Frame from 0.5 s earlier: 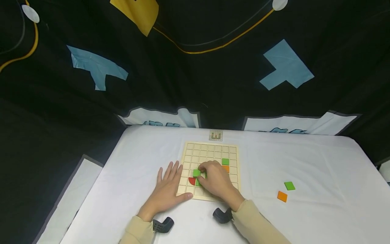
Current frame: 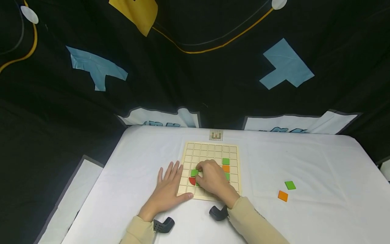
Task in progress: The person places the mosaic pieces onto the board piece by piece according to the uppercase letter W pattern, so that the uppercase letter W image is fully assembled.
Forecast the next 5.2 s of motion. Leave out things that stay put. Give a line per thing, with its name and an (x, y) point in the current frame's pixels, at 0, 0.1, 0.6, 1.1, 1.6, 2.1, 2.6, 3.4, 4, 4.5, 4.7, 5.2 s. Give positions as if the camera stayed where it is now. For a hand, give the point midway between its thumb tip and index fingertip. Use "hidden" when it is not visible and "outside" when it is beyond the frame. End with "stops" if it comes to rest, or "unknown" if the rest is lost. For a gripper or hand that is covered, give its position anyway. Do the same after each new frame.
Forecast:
right hand: (193, 172) (192, 172) (191, 173) (190, 173) (193, 173) (212, 172) (235, 178) (271, 191) (277, 194) (279, 196) stops

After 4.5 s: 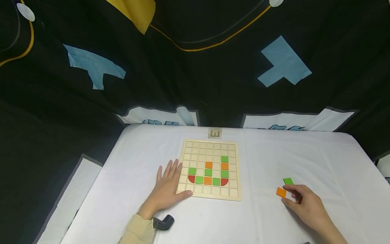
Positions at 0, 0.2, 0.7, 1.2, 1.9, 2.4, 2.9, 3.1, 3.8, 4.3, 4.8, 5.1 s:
orange square mosaic tile: (282, 192) (281, 192) (281, 193) (281, 193) (278, 191) (263, 183) (246, 179) (240, 177) (221, 169) (210, 164) (202, 162) (198, 161)
right hand: (277, 193) (278, 193) (277, 195) (278, 193) (275, 192) (260, 185) (244, 181) (238, 178) (218, 170) (207, 165) (199, 162) (196, 162)

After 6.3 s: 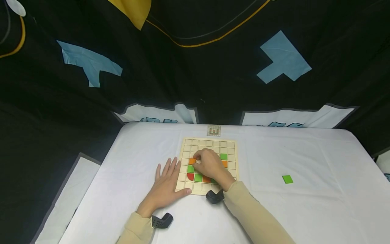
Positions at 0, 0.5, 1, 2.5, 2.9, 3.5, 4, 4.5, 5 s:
right hand: (190, 161) (190, 161) (193, 159) (262, 171) (276, 175) (283, 180) stops

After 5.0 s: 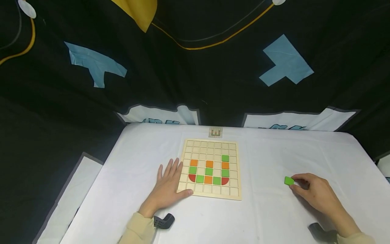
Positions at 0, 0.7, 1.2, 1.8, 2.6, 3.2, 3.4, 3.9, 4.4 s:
green square mosaic tile: (289, 180) (280, 178) (267, 175) (249, 170) (228, 162) (217, 157) (213, 156) (205, 155) (199, 155)
right hand: (285, 183) (276, 179) (263, 176) (246, 171) (226, 163) (213, 158) (210, 157) (202, 155) (196, 154)

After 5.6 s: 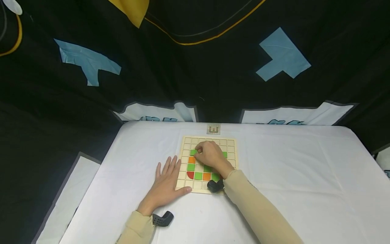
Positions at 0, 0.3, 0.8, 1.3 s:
right hand: (191, 152) (190, 152) (190, 151) (201, 145)

